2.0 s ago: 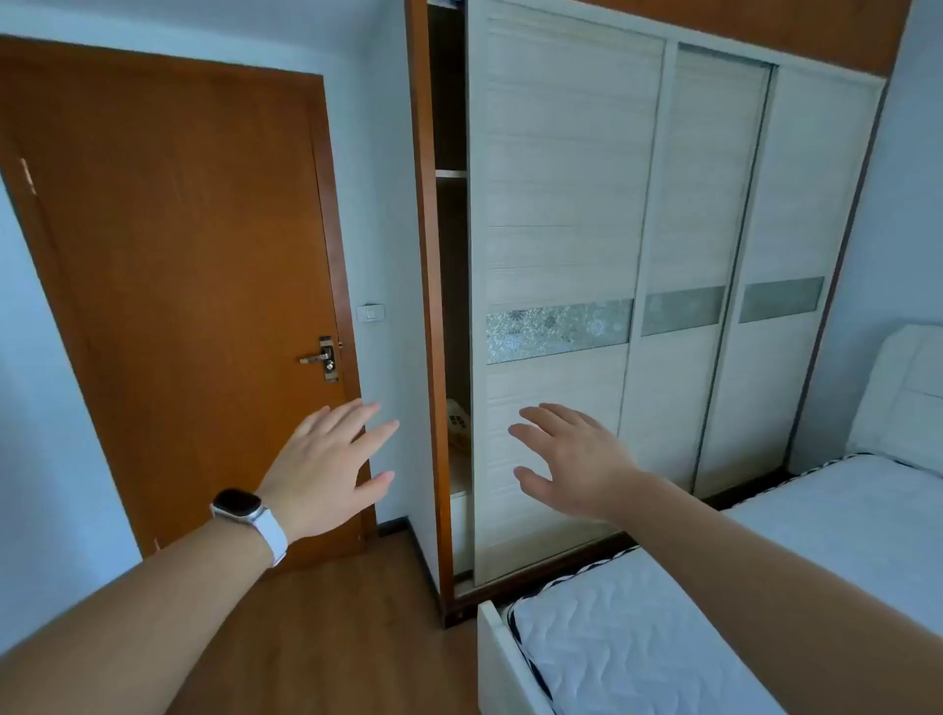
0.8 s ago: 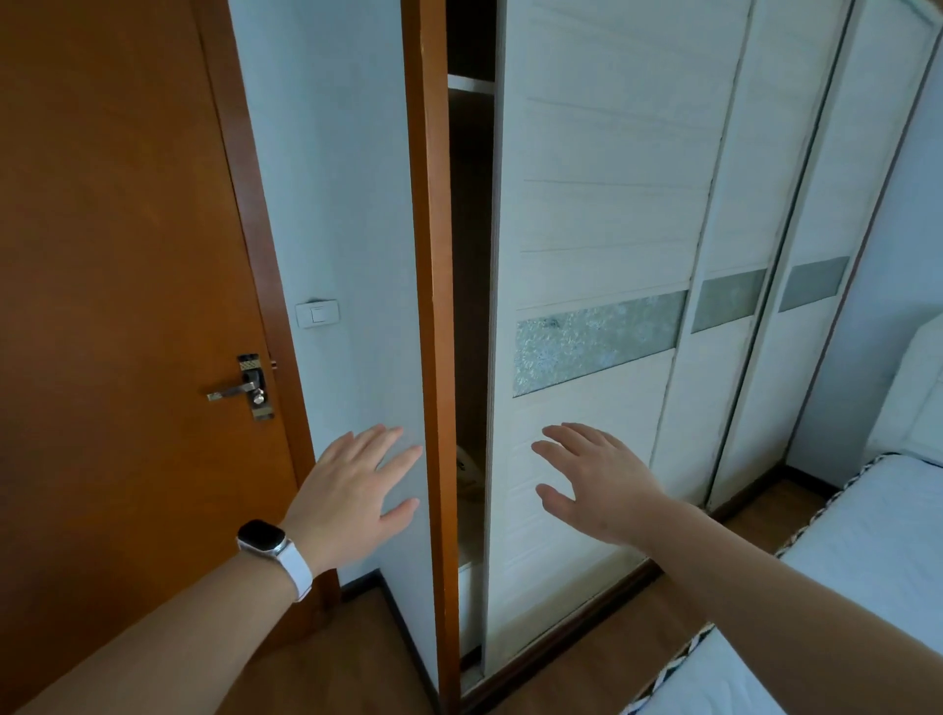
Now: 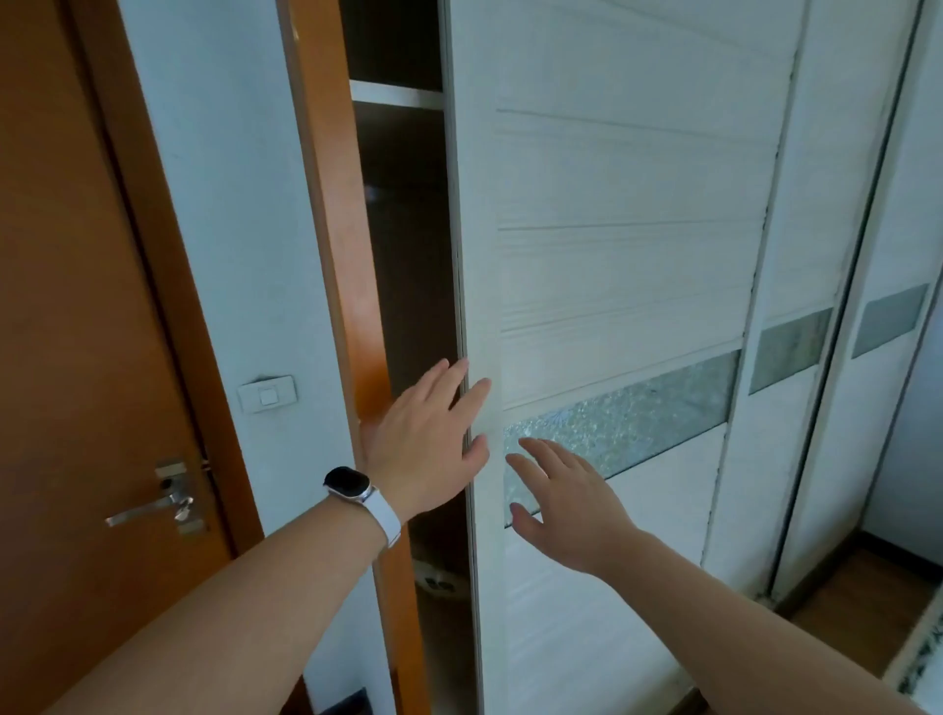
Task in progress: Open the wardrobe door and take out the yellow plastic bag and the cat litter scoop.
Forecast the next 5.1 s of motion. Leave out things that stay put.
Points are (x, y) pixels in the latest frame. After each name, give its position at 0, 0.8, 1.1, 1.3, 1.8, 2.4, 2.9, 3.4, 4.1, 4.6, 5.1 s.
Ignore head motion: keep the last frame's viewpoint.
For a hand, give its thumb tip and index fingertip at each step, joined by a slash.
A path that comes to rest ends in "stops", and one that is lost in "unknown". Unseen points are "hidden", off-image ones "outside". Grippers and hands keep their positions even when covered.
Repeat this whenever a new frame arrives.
white sliding wardrobe door: (622, 401) (625, 403) (629, 402) (636, 398) (668, 386) (718, 366) (752, 351) (769, 343) (765, 355) stops
left hand: (492, 428)/(488, 369) (490, 377)/(453, 322) (497, 371)/(468, 316) (512, 371)/(484, 312) (573, 353)/(547, 298) (650, 332)/(636, 287) (699, 320)/(689, 278) (725, 315)/(716, 274) (651, 363)/(651, 334) (543, 454)/(538, 447) (516, 513)/(507, 507)
right hand: (515, 504)/(514, 460) (460, 453)/(486, 392) (469, 453)/(498, 391) (480, 443)/(511, 389) (541, 418)/(563, 374) (618, 391)/(639, 351) (668, 374)/(685, 336) (694, 366)/(712, 333) (696, 385)/(703, 362) (611, 436)/(616, 432) (590, 487)/(592, 484)

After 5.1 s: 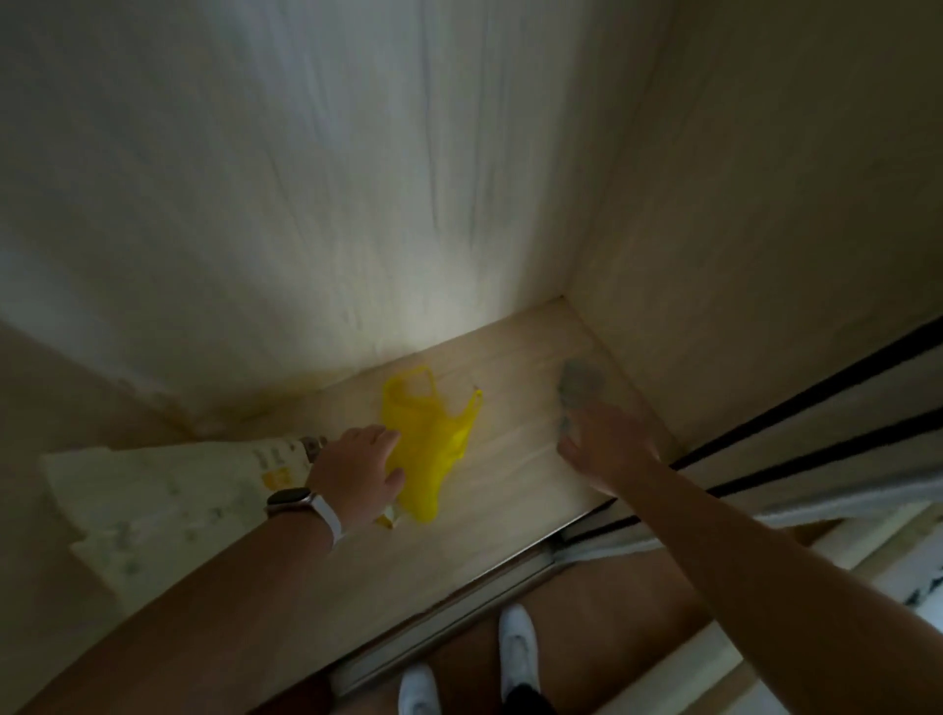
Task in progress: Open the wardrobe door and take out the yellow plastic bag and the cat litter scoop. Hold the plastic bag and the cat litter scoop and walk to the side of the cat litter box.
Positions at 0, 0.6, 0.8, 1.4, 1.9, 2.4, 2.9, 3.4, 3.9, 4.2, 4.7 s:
yellow plastic bag: (423, 442) (423, 442) (421, 425) (424, 432) (378, 459) (335, 589) outside outside hidden hidden hidden
gray-blue cat litter scoop: (578, 392) (578, 392) (576, 391) (543, 389) (463, 436) (417, 524) outside outside hidden hidden hidden
left hand: (403, 467)/(396, 433) (456, 454)/(428, 422) (450, 458)/(421, 426) (425, 445)/(415, 447) (382, 483)/(376, 497) (352, 619)/(342, 629) outside outside unknown
right hand: (562, 427)/(569, 408) (555, 419)/(572, 420) (550, 411)/(579, 412) (543, 417)/(553, 426) (498, 471)/(511, 478) (480, 527)/(497, 525) outside outside outside unknown

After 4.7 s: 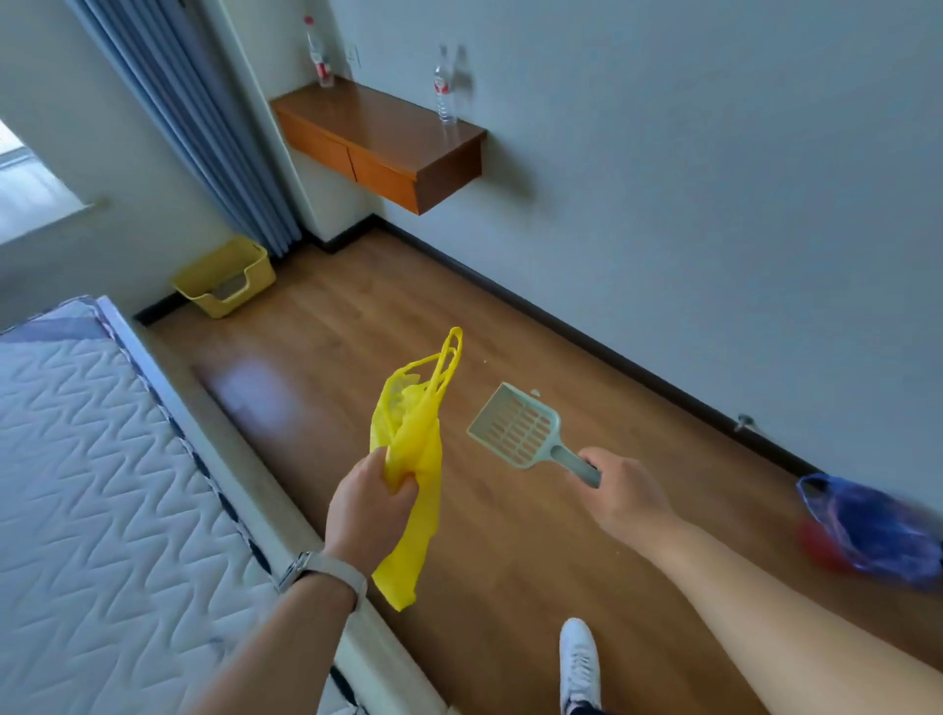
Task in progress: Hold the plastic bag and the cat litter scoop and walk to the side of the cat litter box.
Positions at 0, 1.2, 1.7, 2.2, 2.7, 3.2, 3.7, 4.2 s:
yellow plastic bag: (410, 464) (253, 256) (230, 217) (182, 152) (152, 145) (117, 132) (120, 144) (138, 185)
gray-blue cat litter scoop: (526, 432) (323, 197) (281, 172) (229, 113) (202, 103) (159, 94) (163, 114) (174, 162)
left hand: (406, 479)/(391, 487) (247, 268)/(238, 273) (226, 225)/(223, 227) (180, 156)/(176, 154) (148, 148)/(144, 147) (114, 132)/(110, 134) (118, 146)/(113, 148) (136, 188)/(133, 188)
right hand: (571, 473)/(588, 491) (361, 222)/(372, 232) (312, 188)/(321, 195) (260, 125)/(267, 131) (230, 112)/(238, 117) (186, 102)/(194, 104) (188, 117)/(196, 118) (195, 162)/(203, 162)

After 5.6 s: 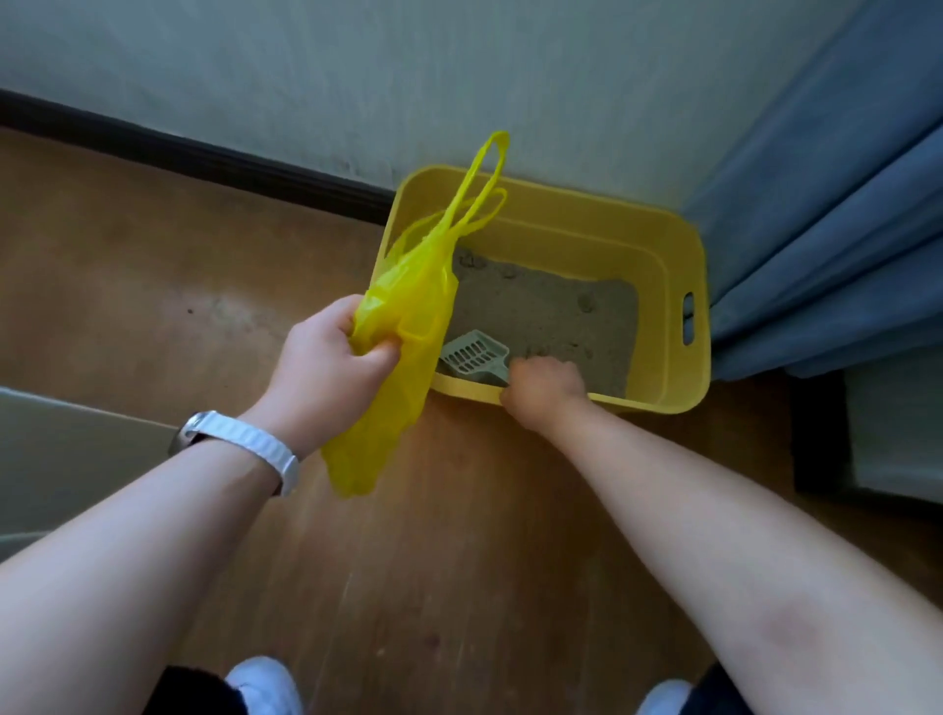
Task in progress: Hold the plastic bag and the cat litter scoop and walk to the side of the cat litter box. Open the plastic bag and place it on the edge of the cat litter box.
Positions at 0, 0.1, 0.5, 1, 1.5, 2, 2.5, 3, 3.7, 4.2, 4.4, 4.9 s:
yellow plastic bag: (401, 342) (399, 341) (437, 344) (507, 366) (542, 428) (507, 444) (531, 405) (558, 509) (535, 471) (547, 424) (541, 433) (471, 482)
left hand: (392, 336)/(396, 333) (392, 337)/(396, 330) (432, 331)/(437, 324) (520, 360)/(522, 346) (596, 345)/(567, 269) (448, 320)/(454, 286) (441, 337)/(416, 239) (543, 482)/(496, 463) (474, 418)/(464, 408) (485, 426)/(507, 382) (469, 470)/(479, 379) (399, 491)/(415, 394)
right hand: (516, 381)/(517, 375) (515, 387)/(517, 378) (537, 344)/(541, 328) (557, 336)/(559, 307) (557, 341)/(560, 344) (594, 379)/(593, 372) (587, 407)/(606, 411) (602, 395)/(636, 405) (624, 394)/(657, 451) (622, 470)/(624, 353) (618, 494)/(616, 395) (569, 555)/(528, 476)

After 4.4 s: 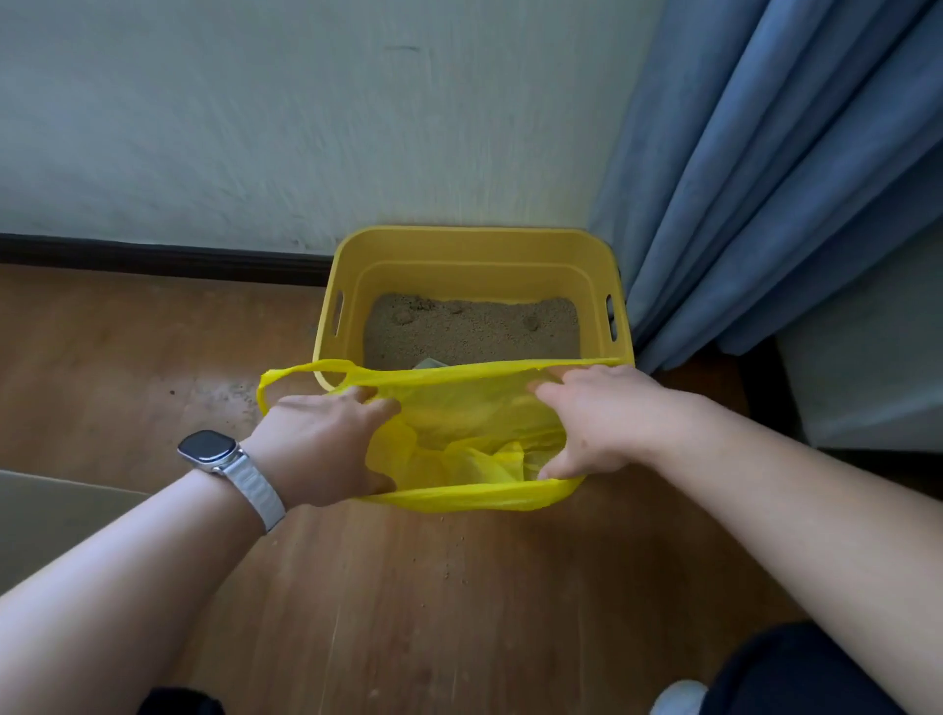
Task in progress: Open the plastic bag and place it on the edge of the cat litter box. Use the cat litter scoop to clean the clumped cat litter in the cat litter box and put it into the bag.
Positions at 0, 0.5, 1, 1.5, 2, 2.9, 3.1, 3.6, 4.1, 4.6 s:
yellow plastic bag: (464, 435) (417, 495) (434, 459) (434, 454) (422, 458) (414, 463) (421, 463) (431, 455) stops
gray-blue cat litter scoop: (430, 364) (430, 364) (430, 364) (430, 364) (423, 380) (494, 344) (536, 325) (550, 297) (549, 319) (527, 366)
left hand: (401, 478)/(404, 397) (348, 511)/(357, 422) (353, 438)/(363, 395) (349, 412)/(352, 410) (369, 405)/(360, 404) (373, 401)/(369, 397) (372, 405)/(362, 402) (380, 403)/(366, 403) stops
right hand: (536, 476)/(531, 391) (516, 548)/(477, 484) (514, 519)/(476, 455) (474, 439)/(468, 414) (436, 381)/(456, 384) (522, 342)/(529, 337) (564, 314)/(571, 310) (574, 265)/(588, 267) (565, 301)/(577, 295) (551, 358)/(561, 357)

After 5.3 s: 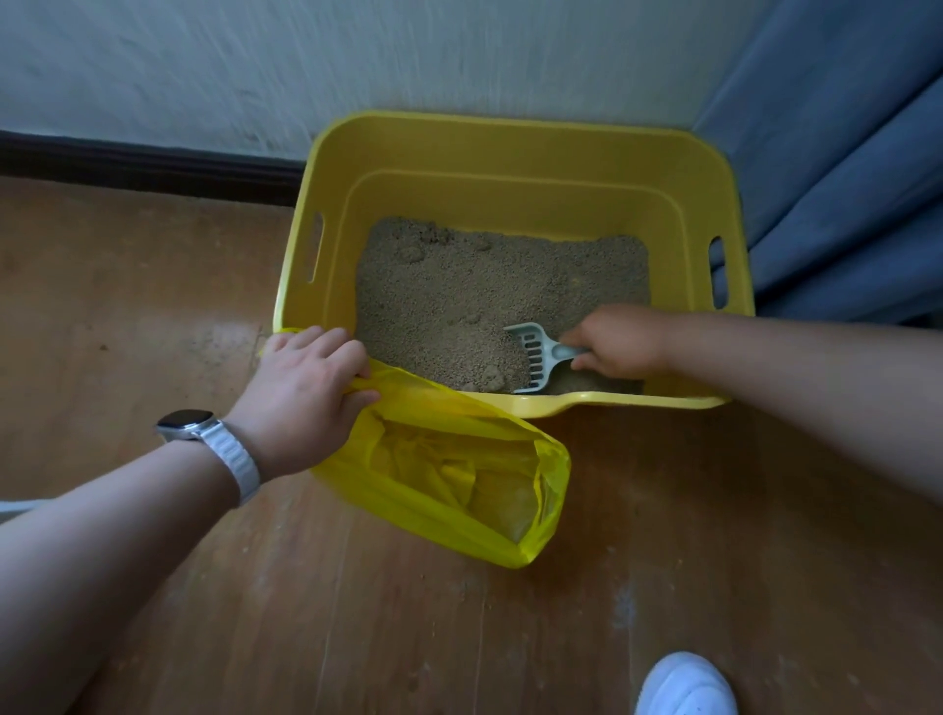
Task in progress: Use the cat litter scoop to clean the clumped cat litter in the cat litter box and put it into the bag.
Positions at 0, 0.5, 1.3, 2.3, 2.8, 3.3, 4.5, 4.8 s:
yellow plastic bag: (445, 466) (449, 469) (451, 469) (433, 476) (437, 473) (433, 486) (433, 476) (439, 478)
gray-blue cat litter scoop: (533, 357) (451, 354) (428, 325) (505, 294) (494, 314) (473, 439) (534, 299) (598, 289)
clumps of cat litter: (483, 361) (418, 351) (408, 324) (505, 300) (485, 317) (463, 435) (399, 471) (399, 471)
left hand: (377, 391)/(352, 382) (379, 393)/(353, 382) (374, 398)/(356, 381) (355, 387)/(354, 376) stops
right hand: (573, 363)/(583, 360) (487, 369)/(502, 363) (472, 345)/(469, 330) (556, 331)/(551, 313) (542, 347)/(538, 346) (534, 449)/(519, 426) (580, 321)/(578, 314) (634, 288)/(642, 285)

